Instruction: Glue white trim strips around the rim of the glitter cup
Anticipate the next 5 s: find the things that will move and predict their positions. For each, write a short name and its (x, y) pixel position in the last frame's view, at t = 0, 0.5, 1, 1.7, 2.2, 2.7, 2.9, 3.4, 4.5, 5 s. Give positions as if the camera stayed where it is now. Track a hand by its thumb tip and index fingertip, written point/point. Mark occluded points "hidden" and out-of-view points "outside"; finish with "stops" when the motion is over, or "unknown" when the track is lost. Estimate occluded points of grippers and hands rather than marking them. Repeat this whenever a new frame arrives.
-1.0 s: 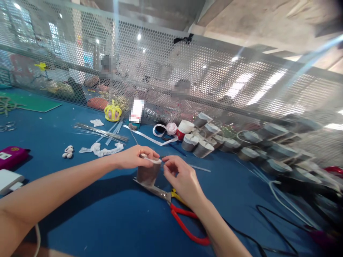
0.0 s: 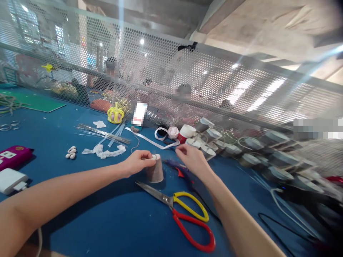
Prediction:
blue hot glue gun: (179, 167) (184, 165) (190, 171) (185, 175) (186, 174) (187, 175) (186, 176) (190, 172) stops
thin silvery-white trim strip: (136, 145) (140, 142) (140, 143) (140, 144) (140, 143) stops
right hand: (176, 151)/(175, 153) (186, 173)/(190, 171) (178, 177)/(181, 184) (179, 178)/(178, 182) (180, 177)/(179, 182) (182, 180)/(180, 185) (182, 179)/(179, 185) (181, 178)/(181, 183) (180, 178)/(182, 187) (178, 179)/(181, 189)

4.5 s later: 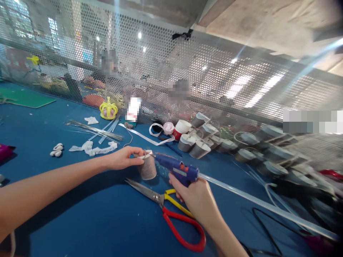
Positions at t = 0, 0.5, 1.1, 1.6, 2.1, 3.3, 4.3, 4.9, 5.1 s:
blue hot glue gun: (177, 168) (176, 170) (180, 166) (180, 166) (180, 167) (181, 166) (175, 159) stops
left hand: (145, 161)/(138, 162) (144, 161)/(138, 163) (145, 161)/(138, 162) (145, 162)/(137, 162) (146, 162)/(137, 162) (146, 162)/(137, 163) (143, 168)/(140, 170) (143, 170)/(144, 175) (144, 168)/(145, 171)
right hand: (169, 174)/(172, 183) (167, 175)/(171, 186) (172, 170)/(174, 182) (171, 172)/(174, 182) (171, 173)/(174, 182) (171, 173)/(174, 183) (177, 162)/(179, 171) (152, 156)/(150, 164) (154, 155)/(153, 161)

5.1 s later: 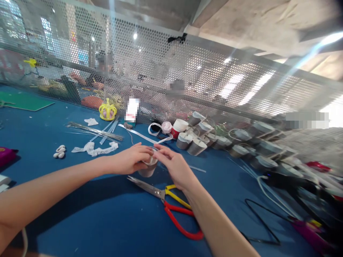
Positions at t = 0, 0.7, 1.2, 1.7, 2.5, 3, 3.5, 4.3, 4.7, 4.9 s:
silver glitter cup: (148, 165) (153, 176) (154, 180) (152, 176) (147, 177) (149, 170) (150, 177) (149, 169) stops
blue hot glue gun: (173, 157) (171, 158) (171, 158) (171, 158) (171, 158) (171, 158) (171, 158) (172, 162) (175, 160) (189, 149)
thin silvery-white trim strip: (132, 139) (140, 144) (141, 143) (139, 142) (133, 143) (145, 145) (154, 145) (131, 140) stops
left hand: (146, 165)/(147, 169) (151, 166)/(146, 167) (150, 167)/(147, 169) (147, 163)/(147, 165) (152, 169)/(150, 172) (151, 166)/(150, 169) (152, 169)/(150, 171) (149, 164)/(147, 164) stops
right hand: (155, 153)/(155, 159) (168, 160)/(169, 166) (168, 162)/(170, 167) (168, 163)/(171, 168) (156, 166)/(160, 172) (167, 155)/(169, 158) (150, 122)/(151, 119) (175, 161)/(181, 165) (180, 167)/(182, 163) (183, 159)/(184, 158)

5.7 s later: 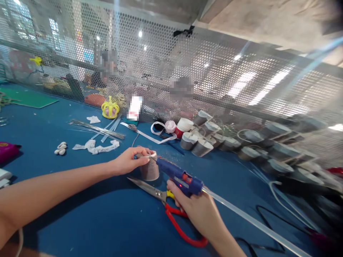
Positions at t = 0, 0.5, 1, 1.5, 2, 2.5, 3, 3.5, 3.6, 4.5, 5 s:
right hand: (173, 182)/(169, 186) (171, 187)/(168, 187) (172, 179)/(172, 189) (170, 181)/(171, 192) (172, 177)/(174, 190) (172, 178)/(173, 189) (170, 181)/(176, 198) (171, 179)/(174, 193) (169, 181)/(176, 198) (172, 177)/(174, 189) (169, 180)/(174, 195)

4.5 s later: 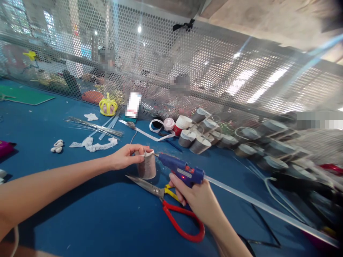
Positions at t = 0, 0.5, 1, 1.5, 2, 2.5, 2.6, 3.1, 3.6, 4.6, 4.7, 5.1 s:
silver glitter cup: (147, 165) (147, 165) (147, 165) (147, 166) (148, 168) (148, 169) (147, 169) (150, 174) (152, 178) (149, 174) (148, 175) (146, 177)
blue hot glue gun: (183, 170) (180, 173) (183, 164) (179, 154) hidden hidden hidden (166, 154) stops
left hand: (145, 159)/(141, 160) (146, 159)/(141, 160) (146, 159)/(141, 160) (144, 163)/(142, 164) (146, 166)/(143, 169) (147, 167)/(143, 169) (146, 165)/(143, 167) (150, 163)/(143, 165) (149, 165)/(147, 166) (146, 173)/(149, 166) (150, 176)/(152, 168) (151, 168)/(147, 170)
right hand: (169, 174)/(171, 186) (167, 177)/(171, 192) (171, 168)/(172, 178) (174, 155)/(176, 164) (160, 146)/(160, 154) (152, 149)/(152, 154) (157, 150)/(157, 154) (167, 158)/(167, 160) (167, 160)/(169, 164) (160, 163)/(164, 166) (158, 163)/(163, 166) (155, 166)/(159, 170)

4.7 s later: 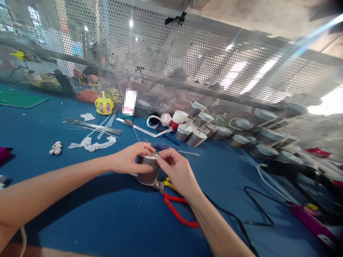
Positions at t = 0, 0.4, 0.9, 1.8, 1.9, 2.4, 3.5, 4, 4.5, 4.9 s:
silver glitter cup: (148, 170) (146, 172) (148, 164) (149, 166) (149, 164) (149, 162) (148, 159) stops
blue hot glue gun: (163, 148) (163, 148) (163, 148) (163, 148) (163, 148) (172, 151) (175, 163) stops
thin silvery-white trim strip: (137, 136) (136, 136) (136, 134) (126, 136) (130, 134) (133, 134) stops
left hand: (150, 170)/(152, 163) (151, 163)/(147, 166) (149, 161)/(146, 164) (149, 158)/(147, 159) (149, 158)/(146, 158) (148, 158)/(145, 160) (146, 153)/(143, 156) stops
right hand: (157, 158)/(162, 161) (154, 160)/(159, 164) (163, 155)/(166, 158) (134, 128)/(131, 124) (146, 128)/(143, 128) (177, 160)/(177, 158) (169, 176)/(164, 170) stops

